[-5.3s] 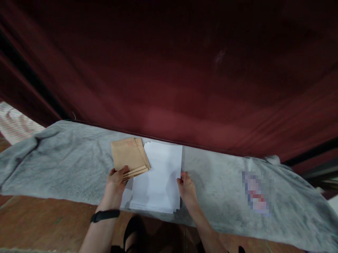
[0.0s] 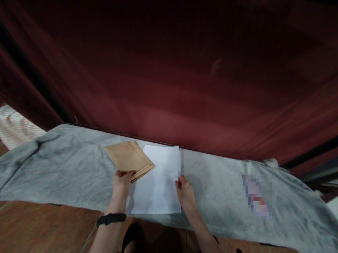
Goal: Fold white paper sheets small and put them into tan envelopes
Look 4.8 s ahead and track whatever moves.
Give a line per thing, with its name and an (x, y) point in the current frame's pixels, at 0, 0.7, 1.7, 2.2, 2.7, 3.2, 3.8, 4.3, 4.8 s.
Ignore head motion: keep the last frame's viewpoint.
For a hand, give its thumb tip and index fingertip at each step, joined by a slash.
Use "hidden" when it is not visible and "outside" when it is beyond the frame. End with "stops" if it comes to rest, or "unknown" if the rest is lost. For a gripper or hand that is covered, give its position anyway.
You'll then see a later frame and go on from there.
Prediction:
white paper sheet: (158, 179) (183, 178) (209, 197) (213, 188) (213, 192) stops
left hand: (136, 172)/(129, 171) (159, 171)/(155, 165) unknown
right hand: (177, 184)/(176, 184) (207, 181)/(208, 184) (228, 191)/(223, 186) (228, 189)/(226, 180) (230, 191)/(225, 182) (226, 189)/(221, 183) (228, 193)/(223, 185) (208, 191)/(207, 179) (224, 196)/(223, 184)

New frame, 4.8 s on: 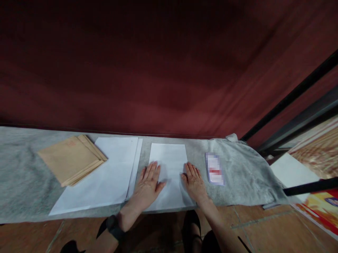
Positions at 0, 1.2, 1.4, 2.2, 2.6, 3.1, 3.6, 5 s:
white paper sheet: (168, 174) (166, 167) (168, 164) (167, 162) (167, 165) stops
left hand: (162, 186)/(160, 170) (148, 179)/(151, 177) (149, 176)/(149, 178) (146, 172)/(148, 171) (146, 173)/(144, 163) (146, 175)/(146, 164) (146, 174)/(149, 168) (140, 172)/(141, 162)
right hand: (184, 176)/(185, 165) (187, 176)/(184, 175) (186, 173)/(184, 173) (185, 171)/(185, 173) (186, 173)/(186, 163) (186, 174)/(187, 162) (187, 174)/(187, 163) (174, 169)/(178, 159)

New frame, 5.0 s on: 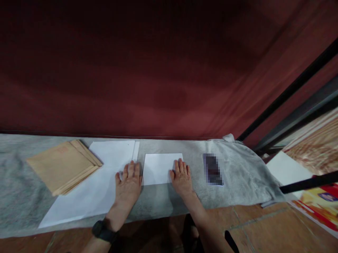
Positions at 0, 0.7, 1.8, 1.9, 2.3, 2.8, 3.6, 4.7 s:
left hand: (138, 176)/(138, 166) (159, 179)/(160, 168) (155, 168)/(153, 158) (157, 171)/(155, 160) (160, 178)/(157, 166) (159, 178)/(157, 166) (162, 177)/(158, 165) (164, 184)/(169, 172)
right hand: (172, 171)/(177, 161) (173, 172)/(176, 162) (179, 164)/(182, 156) (175, 166)/(178, 157) (167, 173)/(170, 161) (174, 174)/(177, 163) (175, 174)/(179, 163) (173, 175)/(175, 163)

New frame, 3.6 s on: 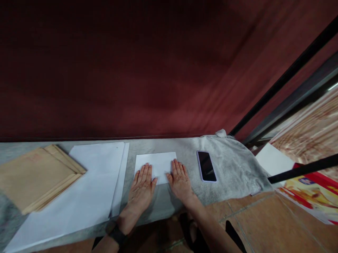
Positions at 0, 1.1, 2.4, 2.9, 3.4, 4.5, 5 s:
left hand: (155, 180)/(150, 167) (157, 186)/(162, 173) (154, 170)/(151, 160) (149, 172)/(144, 161) (158, 176)/(156, 165) stops
right hand: (169, 174)/(173, 163) (166, 176)/(168, 164) (164, 167)/(166, 157) (172, 166)/(176, 157) (194, 161)/(205, 154) (200, 165)/(212, 163) (205, 162)/(210, 161)

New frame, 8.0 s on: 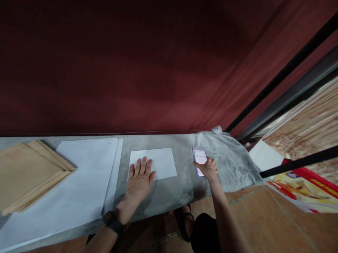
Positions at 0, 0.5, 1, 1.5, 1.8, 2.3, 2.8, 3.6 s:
left hand: (152, 173)/(150, 162) (152, 173)/(150, 162) (156, 176)/(156, 164) (158, 182)/(160, 168) (159, 181)/(157, 167) (153, 176)/(154, 161) (144, 170)/(141, 159) (146, 171)/(142, 160)
right hand: (195, 164)/(207, 158) (196, 163)/(206, 158) (189, 158)/(195, 150) (155, 168)/(155, 160) (163, 167)/(165, 156) (157, 168)/(157, 158) (162, 163)/(166, 153) (158, 165)/(161, 154)

